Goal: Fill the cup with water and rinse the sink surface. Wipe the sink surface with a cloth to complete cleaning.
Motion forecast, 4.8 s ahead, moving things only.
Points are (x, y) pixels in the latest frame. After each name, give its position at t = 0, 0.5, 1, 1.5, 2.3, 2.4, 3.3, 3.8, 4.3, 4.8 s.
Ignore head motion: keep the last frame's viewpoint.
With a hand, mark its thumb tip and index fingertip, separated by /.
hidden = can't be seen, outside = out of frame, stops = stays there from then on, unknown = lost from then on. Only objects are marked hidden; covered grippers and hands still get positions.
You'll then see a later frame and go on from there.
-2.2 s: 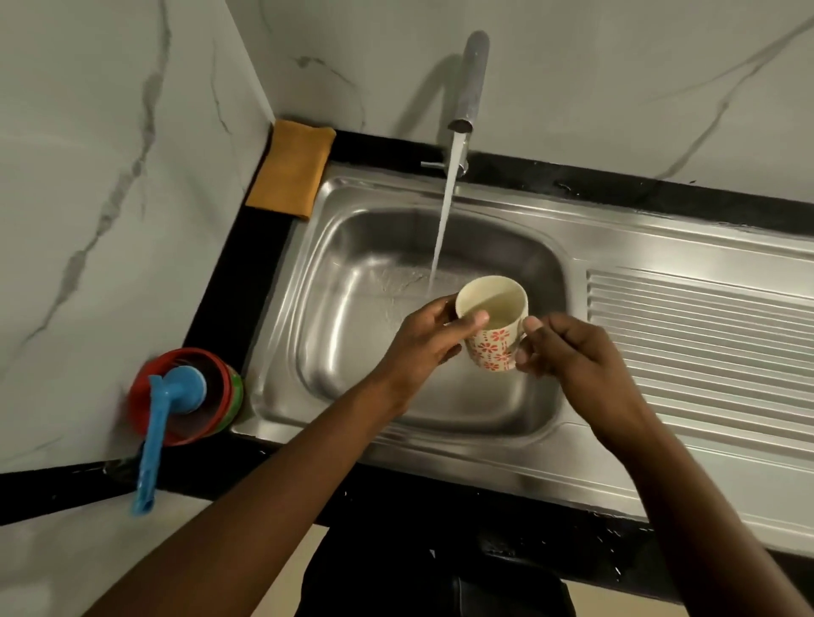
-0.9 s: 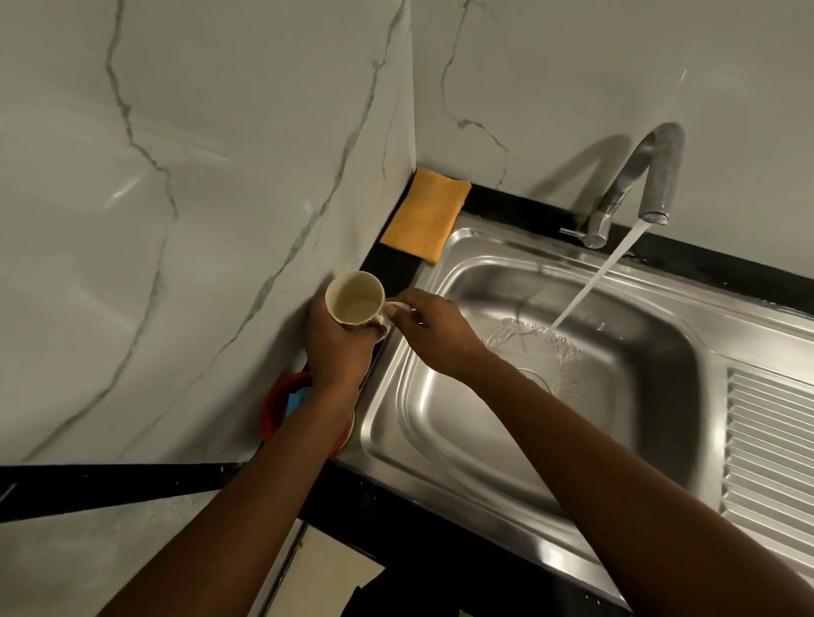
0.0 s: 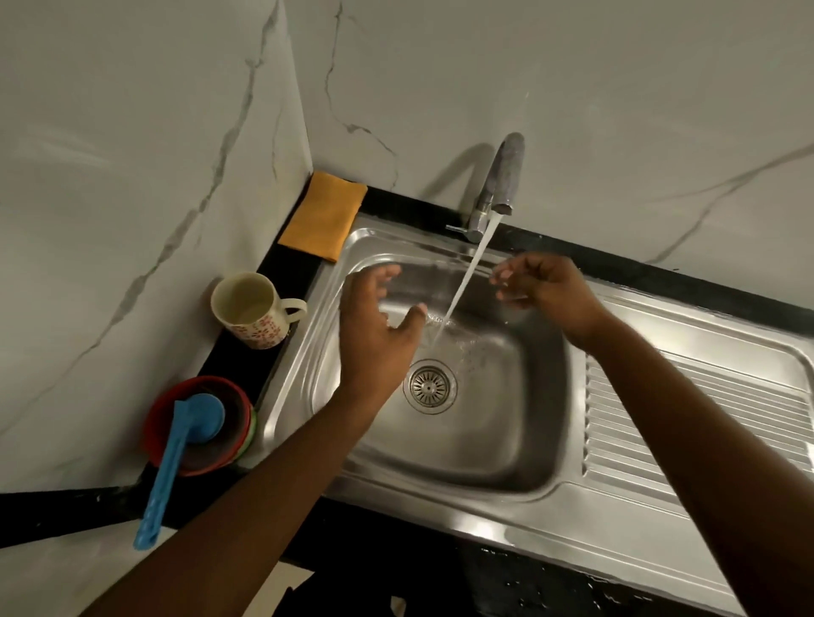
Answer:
orange cleaning cloth: (323, 215) (323, 215) (323, 215) (323, 215) (348, 236) (378, 263) outside outside outside outside
left hand: (422, 307)/(398, 270) (454, 292)/(442, 261) (441, 287)/(434, 264) (379, 311)/(378, 297) (330, 348)/(332, 335) (346, 350)/(349, 339) outside outside outside outside
right hand: (507, 279)/(500, 278) (471, 245)/(454, 222) (489, 240)/(475, 221) (406, 296)/(398, 288) (353, 217)/(369, 217) (382, 243)/(395, 238) outside outside outside outside

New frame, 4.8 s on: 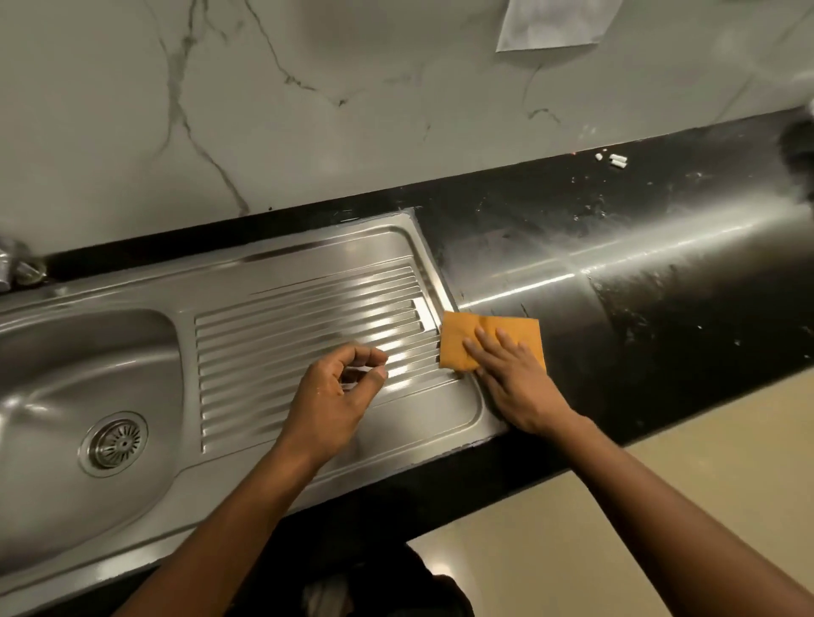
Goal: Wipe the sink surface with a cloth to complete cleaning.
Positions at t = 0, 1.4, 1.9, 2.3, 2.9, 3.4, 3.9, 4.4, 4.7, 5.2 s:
orange cleaning cloth: (491, 342) (149, 547) (448, 415) (408, 410) (151, 546) (411, 337) (316, 367) (147, 425) (310, 382) (430, 335)
left hand: (382, 367)/(388, 358) (49, 514)/(64, 494) (151, 479)/(158, 469) (162, 472)/(170, 462) (134, 455)/(139, 442) (169, 424)/(179, 413) (184, 419)/(190, 407) (149, 404)/(157, 391) (196, 392)/(203, 382) (248, 376)/(256, 368)
right hand: (480, 369)/(468, 337) (192, 502)/(182, 494) (462, 404)/(489, 364) (370, 432)/(424, 388) (150, 503)/(152, 509) (409, 355)/(420, 323) (298, 394)/(316, 352) (131, 449)/(138, 442) (335, 363)/(322, 360) (402, 354)/(427, 326)

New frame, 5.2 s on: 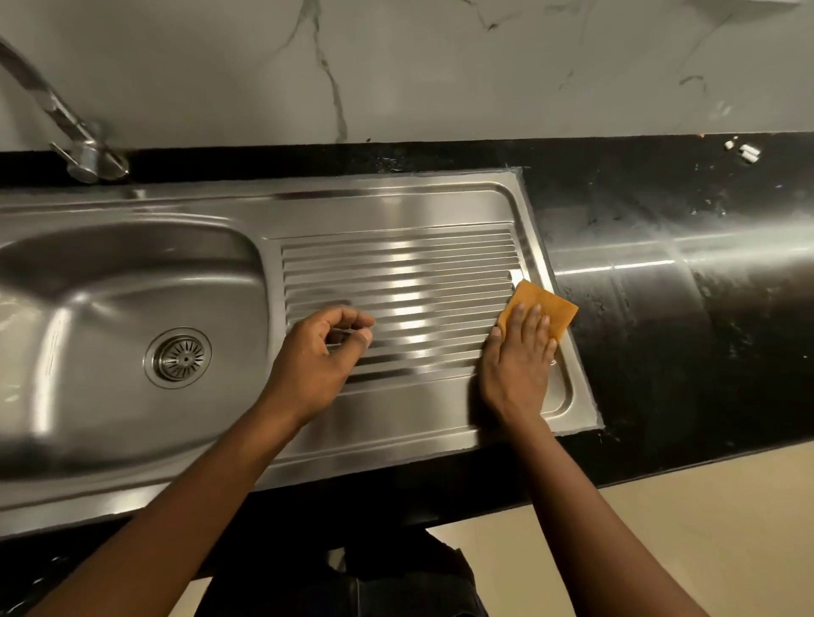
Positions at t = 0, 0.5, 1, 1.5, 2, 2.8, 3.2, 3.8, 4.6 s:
orange cleaning cloth: (537, 315) (506, 225) (459, 200) (318, 213) (220, 251) (455, 239) (257, 276) (509, 160) (186, 175)
left hand: (365, 329)/(373, 322) (373, 312)/(381, 303) (331, 306)/(338, 298) (277, 314)/(284, 307) (249, 334)/(265, 322) (272, 340)/(289, 327) (243, 352)/(266, 342) (267, 330)/(287, 319) (171, 336)/(187, 319)
right hand: (500, 329)/(528, 303) (482, 241)/(498, 219) (429, 218)/(446, 190) (297, 242)/(301, 209) (239, 227)/(235, 231) (435, 266)/(444, 240) (247, 315)/(247, 291) (506, 136)/(503, 139) (178, 207)/(170, 188)

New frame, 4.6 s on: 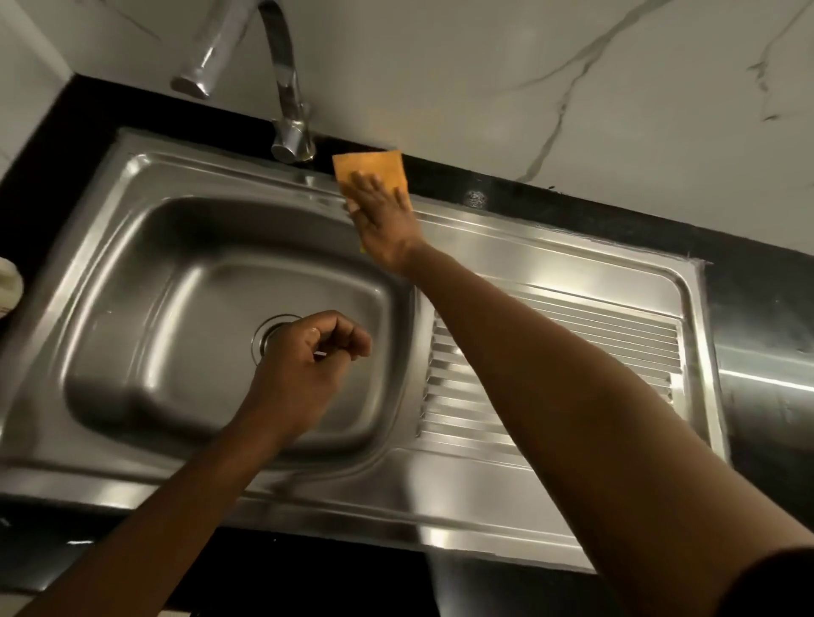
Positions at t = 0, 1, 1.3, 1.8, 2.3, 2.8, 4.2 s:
orange cleaning cloth: (371, 178) (390, 368) (352, 507) (344, 565) (161, 557) (18, 521) outside
left hand: (339, 355)/(366, 348) (185, 434)/(221, 418) (153, 475)/(186, 457) (15, 592)/(44, 578) outside outside outside
right hand: (355, 209)/(348, 185) (399, 396)/(394, 375) (359, 527)/(342, 499) outside/(326, 533) outside/(152, 506) outside/(14, 476) outside

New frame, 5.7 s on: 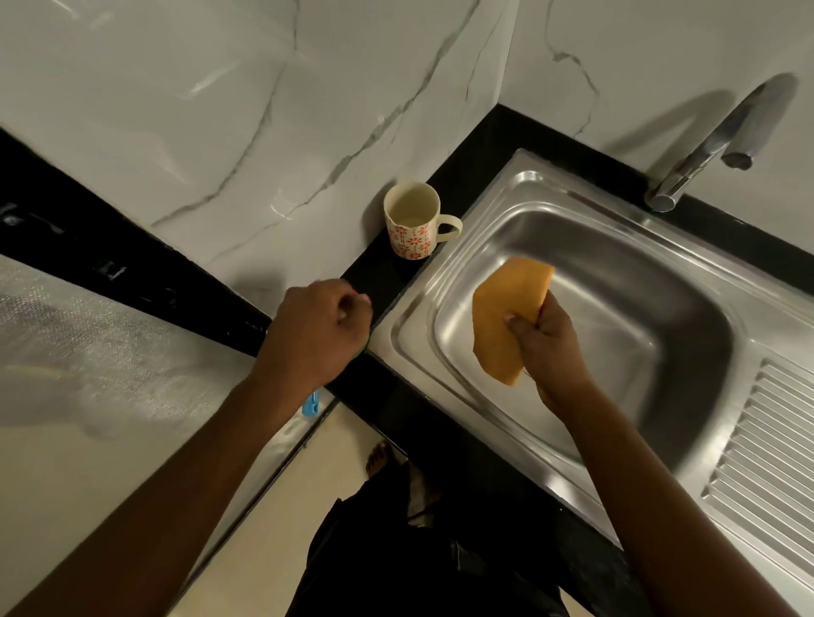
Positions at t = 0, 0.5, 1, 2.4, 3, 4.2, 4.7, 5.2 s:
cream mug with red flowers: (415, 220) (430, 226) (425, 222) (407, 252) (390, 239) stops
orange cleaning cloth: (509, 317) (486, 291) (411, 306) (579, 174) (590, 211) (597, 197) (482, 222) (427, 347)
left hand: (364, 292)/(354, 316) (425, 248)/(445, 168) (409, 241)/(437, 181) (404, 269)/(418, 210) (456, 279)/(469, 238) (471, 333)/(474, 324) (433, 329)/(445, 319) (423, 326)/(428, 314)
right hand: (509, 317)/(514, 285) (492, 305)/(483, 280) (395, 339)/(387, 300) (565, 200)/(596, 163) (613, 226)/(622, 179) (583, 220)/(594, 195) (469, 253)/(472, 224) (446, 375)/(427, 357)

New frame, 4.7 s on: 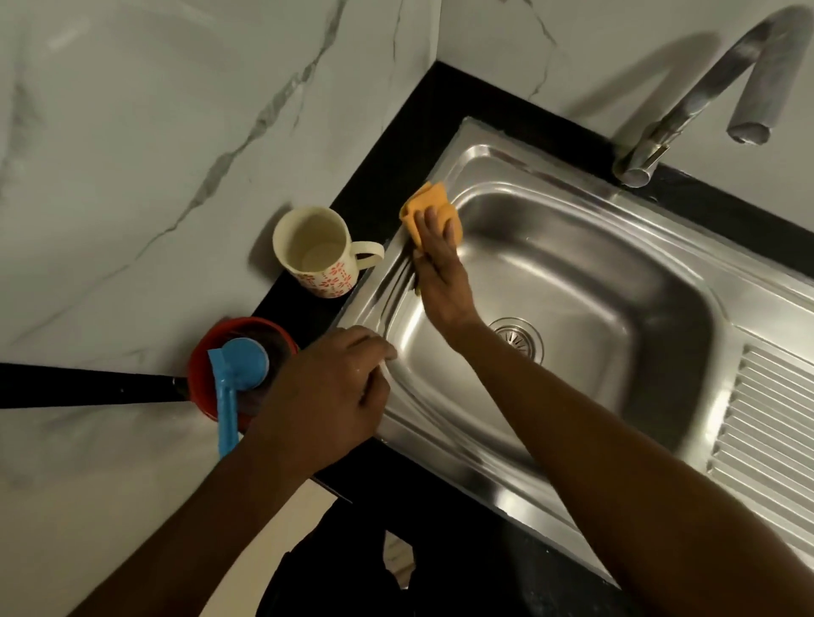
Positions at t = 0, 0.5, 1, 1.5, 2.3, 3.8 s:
orange cleaning cloth: (430, 215) (378, 378) (520, 462) (454, 241) (438, 269) hidden
left hand: (379, 368)/(393, 352) (363, 373)/(369, 354) (387, 403)/(404, 383) (400, 400)/(413, 382) (394, 389)/(413, 369) (452, 402)/(473, 393)
right hand: (418, 255)/(418, 219) (404, 410)/(380, 387) (553, 439)/(526, 442) (483, 210)/(460, 223) (433, 264)/(417, 279) (492, 436)/(506, 446)

